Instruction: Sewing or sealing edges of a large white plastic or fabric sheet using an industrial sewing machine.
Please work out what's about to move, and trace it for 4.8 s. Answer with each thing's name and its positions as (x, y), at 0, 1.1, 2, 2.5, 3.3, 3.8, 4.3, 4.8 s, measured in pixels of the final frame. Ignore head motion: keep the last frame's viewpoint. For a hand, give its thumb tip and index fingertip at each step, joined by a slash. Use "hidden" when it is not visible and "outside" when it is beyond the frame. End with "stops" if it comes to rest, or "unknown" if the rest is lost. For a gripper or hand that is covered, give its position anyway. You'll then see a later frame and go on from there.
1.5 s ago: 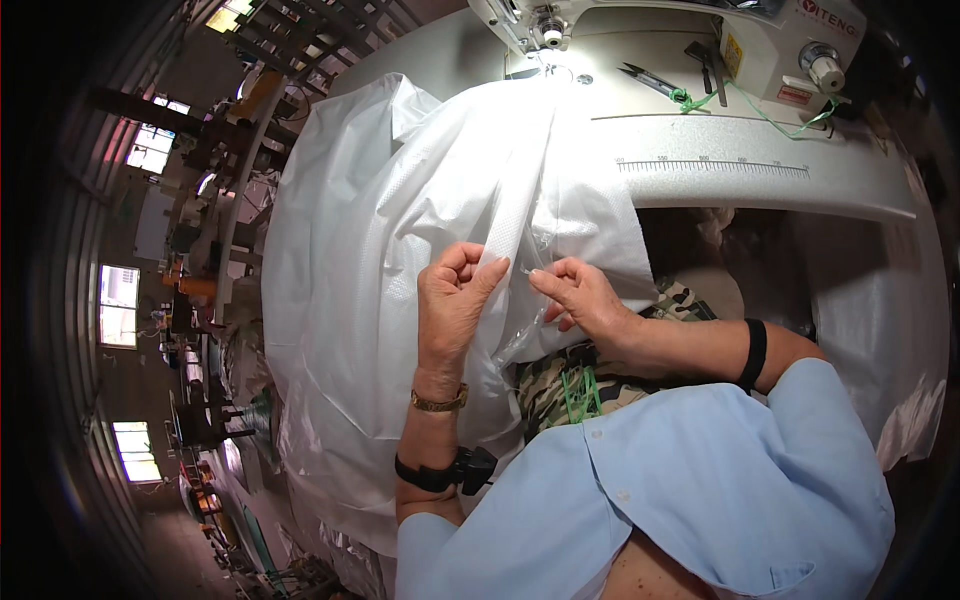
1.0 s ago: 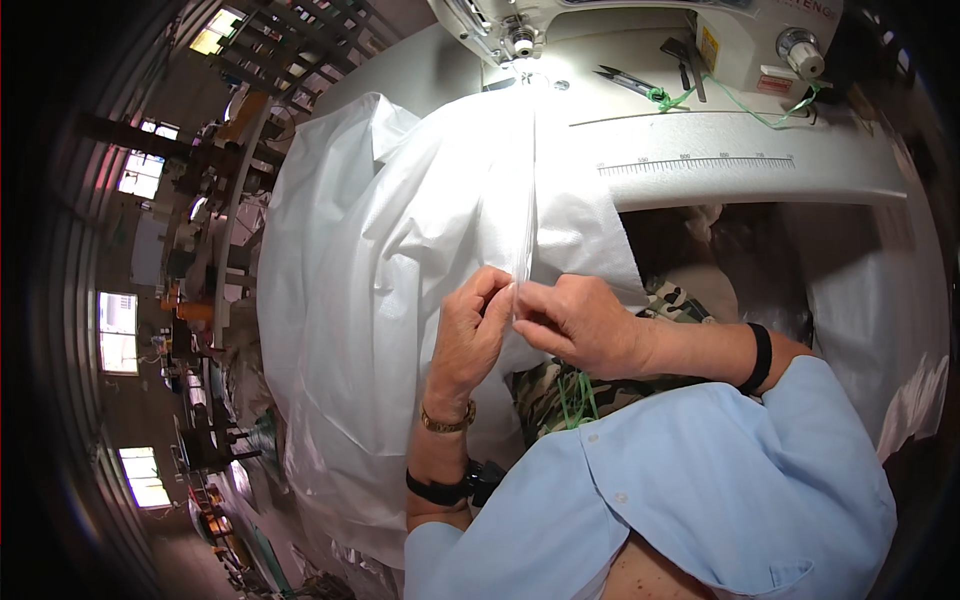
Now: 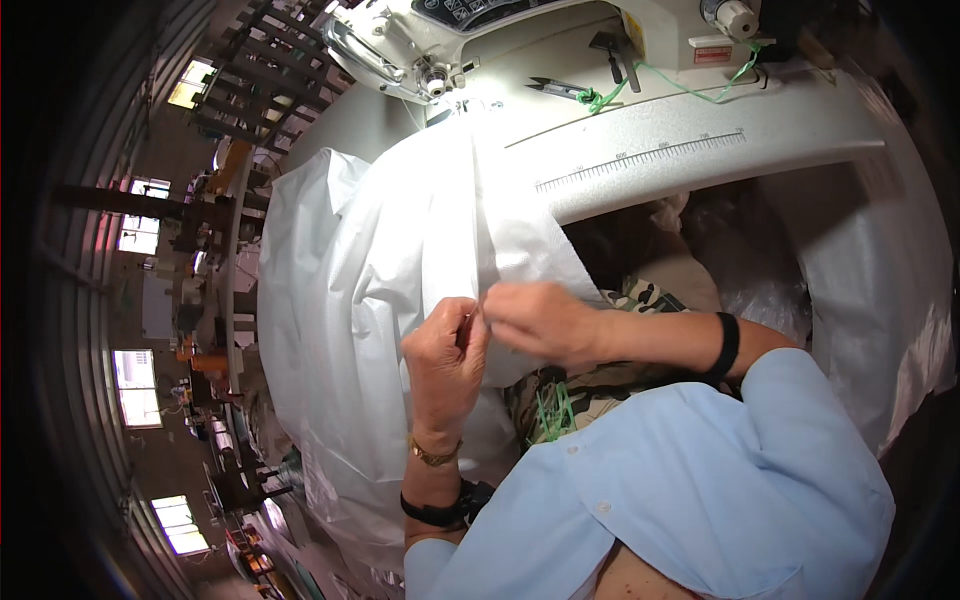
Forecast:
large white woven plastic sheet: (382, 300) (382, 324) (374, 296) (362, 299) (352, 300) (357, 309) (362, 306) (364, 299)
left hand: (477, 315)/(475, 315) (510, 310)/(505, 322) (497, 310)/(497, 301) (415, 164)/(410, 157) (483, 151)/(474, 158) (469, 158)/(480, 156) (474, 155)/(485, 146) (473, 157)/(467, 135)
right hand: (497, 336)/(493, 318) (533, 368)/(541, 367) (506, 230)/(500, 220) (508, 242)/(506, 234) (499, 248)/(498, 237) (475, 158)/(466, 134) (467, 122)/(471, 121) (475, 127)/(479, 123)

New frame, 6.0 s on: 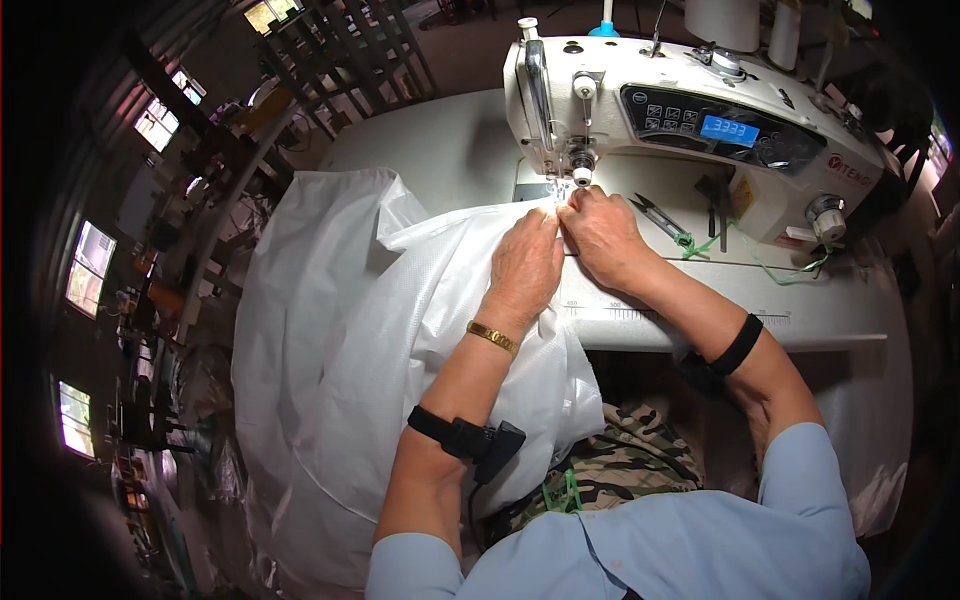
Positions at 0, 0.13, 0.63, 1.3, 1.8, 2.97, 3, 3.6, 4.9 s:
large white woven plastic sheet: (382, 337) (380, 336) (385, 343) (410, 393) (410, 407) (415, 387) (413, 386) (404, 408) (369, 375)
left hand: (558, 240)/(555, 225) (556, 240)/(556, 222) (549, 220)/(549, 214) (545, 460)/(535, 453) (526, 469)/(531, 451) (445, 406)/(446, 402) (441, 404)/(441, 399) (541, 440)/(542, 439) (493, 441)/(493, 431)
right hand: (571, 228)/(566, 216) (573, 228)/(572, 219) (572, 264)/(570, 248) (608, 411)/(615, 404) (537, 467)/(543, 463) (592, 412)/(597, 400) (586, 416)/(590, 404) (544, 500)/(561, 493) (519, 361)/(522, 350)

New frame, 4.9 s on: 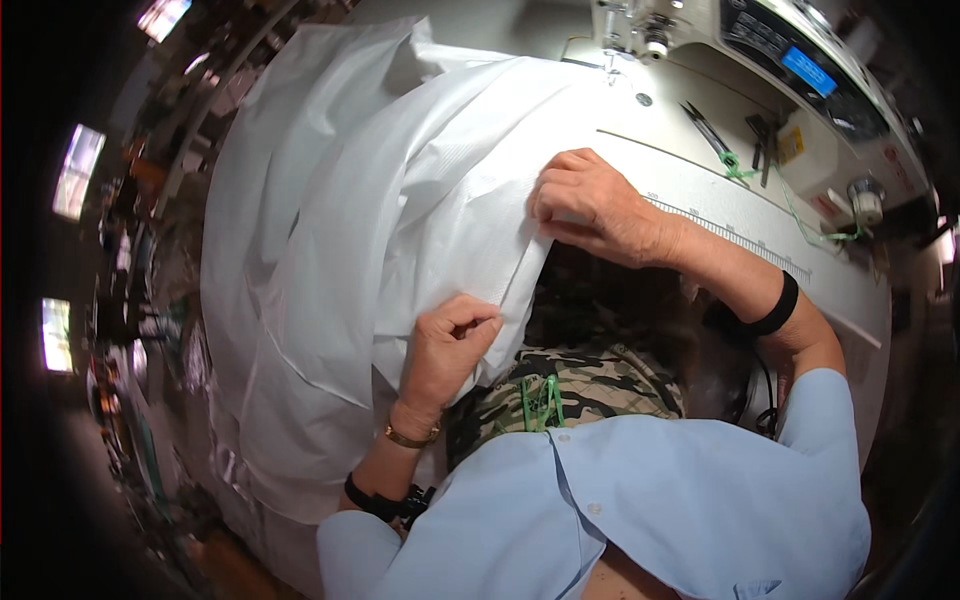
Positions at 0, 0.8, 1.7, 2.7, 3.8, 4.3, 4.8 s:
large white woven plastic sheet: (367, 225) (365, 247) (358, 249) (368, 244) (385, 170) (380, 211) (369, 222)
left hand: (494, 323)/(496, 310) (515, 296)/(505, 287) (525, 311)/(535, 270) (534, 310)/(550, 282) (606, 135)/(601, 137) (578, 252)/(582, 198) (336, 398)/(329, 383)
right hand: (545, 233)/(551, 221) (552, 246)/(555, 228) (550, 250)/(556, 226) (590, 139)/(617, 117) (611, 125)/(616, 110) (622, 114)/(627, 88) (582, 250)/(601, 246)

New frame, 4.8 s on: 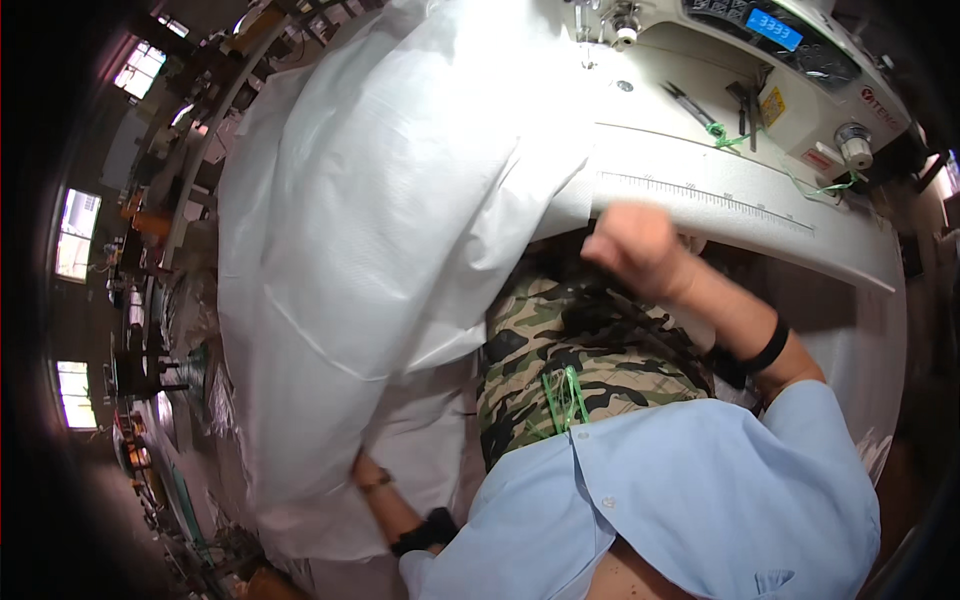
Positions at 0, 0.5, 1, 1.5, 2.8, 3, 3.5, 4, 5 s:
large white woven plastic sheet: (382, 240) (397, 195) (399, 234) (423, 225) (423, 206) (426, 206) (419, 214) (408, 246) (400, 207)
left hand: (368, 416)/(360, 401) (296, 207)/(295, 203) (465, 322)/(452, 300) (428, 323)/(427, 286) (515, 219)/(515, 206) (542, 220)/(546, 231) (554, 229)/(549, 233) (571, 227)/(562, 240) (524, 218)/(523, 224)
right hand: (594, 239)/(612, 232) (578, 238)/(578, 212) (588, 353)/(567, 350) (650, 289)/(660, 288) (536, 322)/(550, 313) (564, 265)/(568, 253) (648, 250)/(658, 224) (644, 284)/(647, 291) (565, 259)/(565, 247)

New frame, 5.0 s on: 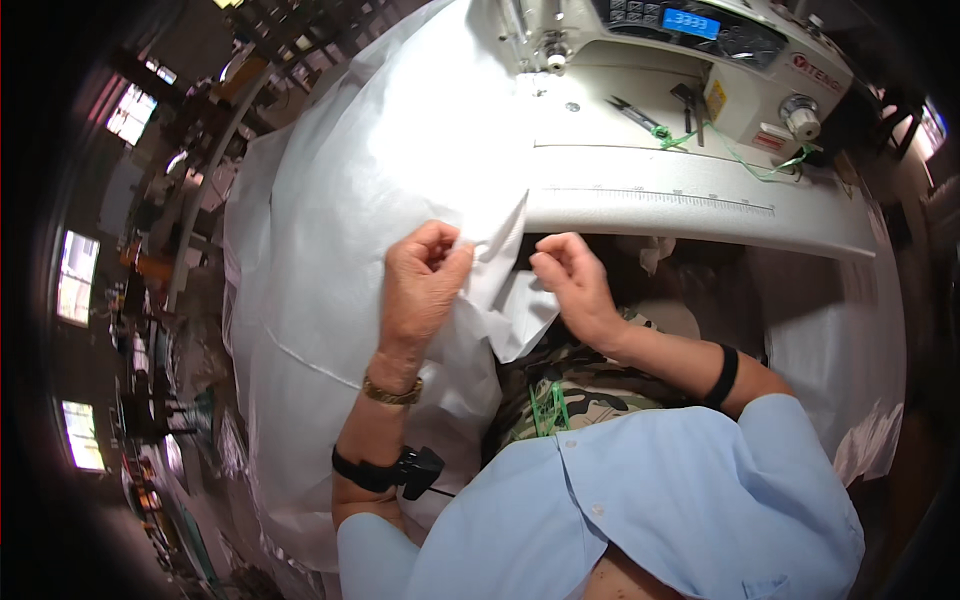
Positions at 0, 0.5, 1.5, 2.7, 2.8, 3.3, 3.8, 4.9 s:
large white woven plastic sheet: (367, 247) (359, 236) (363, 318) (371, 278) (380, 256) (383, 210) (379, 202) (385, 248)
left hand: (471, 244)/(472, 249) (480, 279)/(478, 285) (510, 288)/(507, 301) (512, 287)/(516, 271) (516, 283)/(521, 274) (529, 231)/(516, 240) (547, 143)/(538, 149) (491, 346)/(474, 332)
right hand: (520, 277)/(521, 267) (416, 342)/(409, 327) (525, 272)/(513, 264) (520, 181)/(518, 147) (520, 171)/(525, 137) (531, 167)/(542, 133) (554, 139)/(553, 132) (577, 202)/(572, 186)

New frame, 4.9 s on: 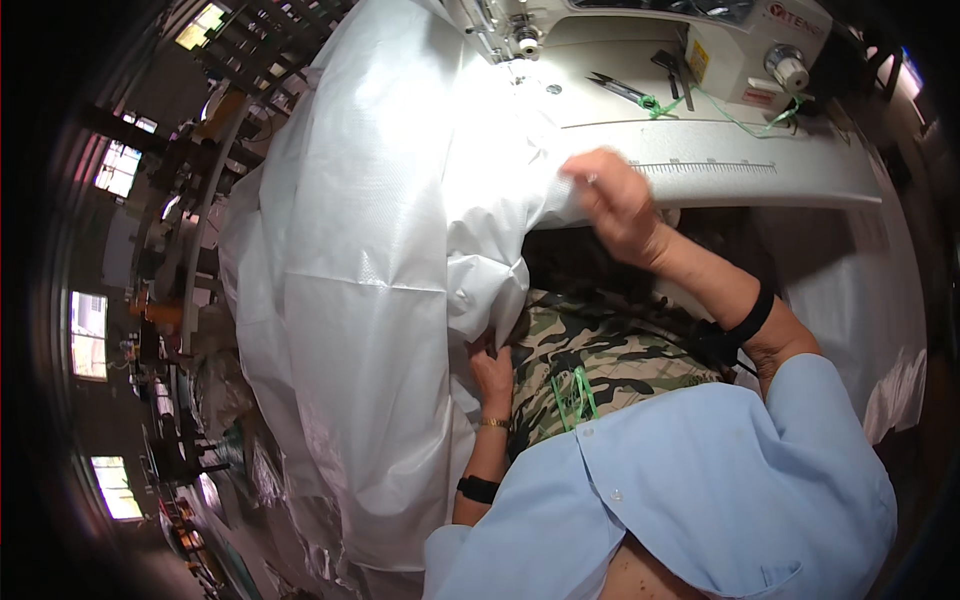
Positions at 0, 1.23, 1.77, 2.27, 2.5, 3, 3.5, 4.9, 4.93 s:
large white woven plastic sheet: (382, 262) (393, 249) (403, 284) (395, 294) (390, 297) (405, 313) (391, 344) (384, 290) (386, 290)
left hand: (506, 345)/(487, 333) (333, 461)/(322, 443) (323, 414)/(316, 399) (513, 361)/(513, 350) (509, 353)/(511, 345) (517, 347)/(519, 329) (549, 359)/(546, 358) (517, 368)/(521, 361) (516, 366)/(522, 355)
right hand: (571, 189)/(564, 173) (477, 293)/(475, 316) (544, 348)/(545, 368) (539, 397)/(545, 386) (583, 248)/(575, 242) (596, 311)/(600, 305) (556, 356)/(538, 341) (508, 337)/(498, 327) (517, 336)/(506, 326)

